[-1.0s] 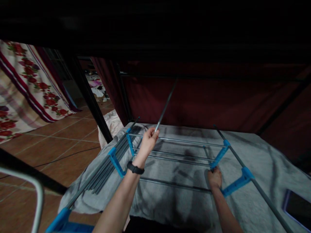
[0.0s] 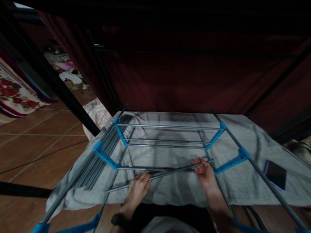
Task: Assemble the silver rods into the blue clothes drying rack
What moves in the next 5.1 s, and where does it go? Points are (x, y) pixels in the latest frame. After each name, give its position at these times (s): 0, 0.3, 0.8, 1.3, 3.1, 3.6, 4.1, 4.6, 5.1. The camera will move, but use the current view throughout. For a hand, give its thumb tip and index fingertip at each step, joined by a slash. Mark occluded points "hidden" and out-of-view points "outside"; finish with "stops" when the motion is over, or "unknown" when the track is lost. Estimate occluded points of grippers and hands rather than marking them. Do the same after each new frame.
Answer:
silver metal rod: (161, 175) (159, 182) (170, 184) (166, 183) (163, 158) stops
left hand: (149, 180)/(152, 179) (151, 183)/(154, 183) (161, 187)/(161, 187) (145, 183)/(147, 180) (149, 160)/(148, 158) (148, 158)/(148, 158) stops
right hand: (199, 161)/(201, 160) (199, 172)/(201, 171) (200, 182)/(202, 179) (202, 178)/(202, 176) unknown

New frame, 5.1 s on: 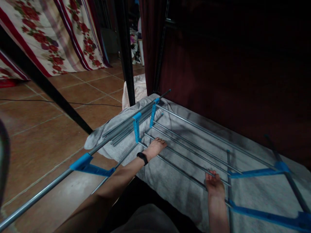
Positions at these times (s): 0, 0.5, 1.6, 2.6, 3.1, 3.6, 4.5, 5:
right hand: (213, 175)/(217, 175) (213, 175)/(216, 174) (214, 171)/(216, 172) stops

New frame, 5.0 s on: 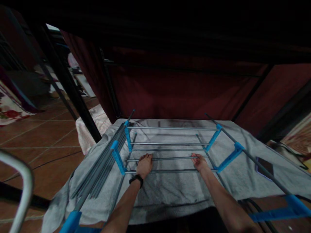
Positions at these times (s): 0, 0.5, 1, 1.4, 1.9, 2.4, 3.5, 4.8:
right hand: (196, 156)/(197, 154) (196, 156)/(198, 155) (196, 156)/(199, 156) (197, 156)/(198, 155) (196, 157)/(198, 156) (196, 156)/(197, 155) (217, 165)/(217, 168) (210, 172)/(213, 165)

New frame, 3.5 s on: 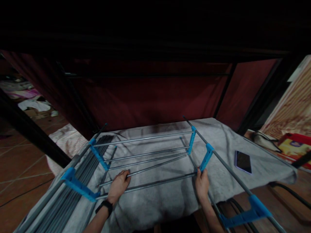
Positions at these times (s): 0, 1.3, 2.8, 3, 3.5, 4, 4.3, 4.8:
right hand: (198, 170)/(199, 173) (191, 180)/(194, 172) (179, 159)/(181, 157) (179, 157)/(182, 155) (184, 158)/(186, 157) (184, 157)/(186, 159) stops

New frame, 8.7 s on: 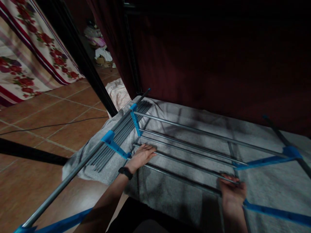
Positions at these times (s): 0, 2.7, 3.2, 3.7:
right hand: (239, 184)/(239, 183) (239, 175)/(236, 178) (238, 177)/(237, 180) (236, 177)/(236, 179)

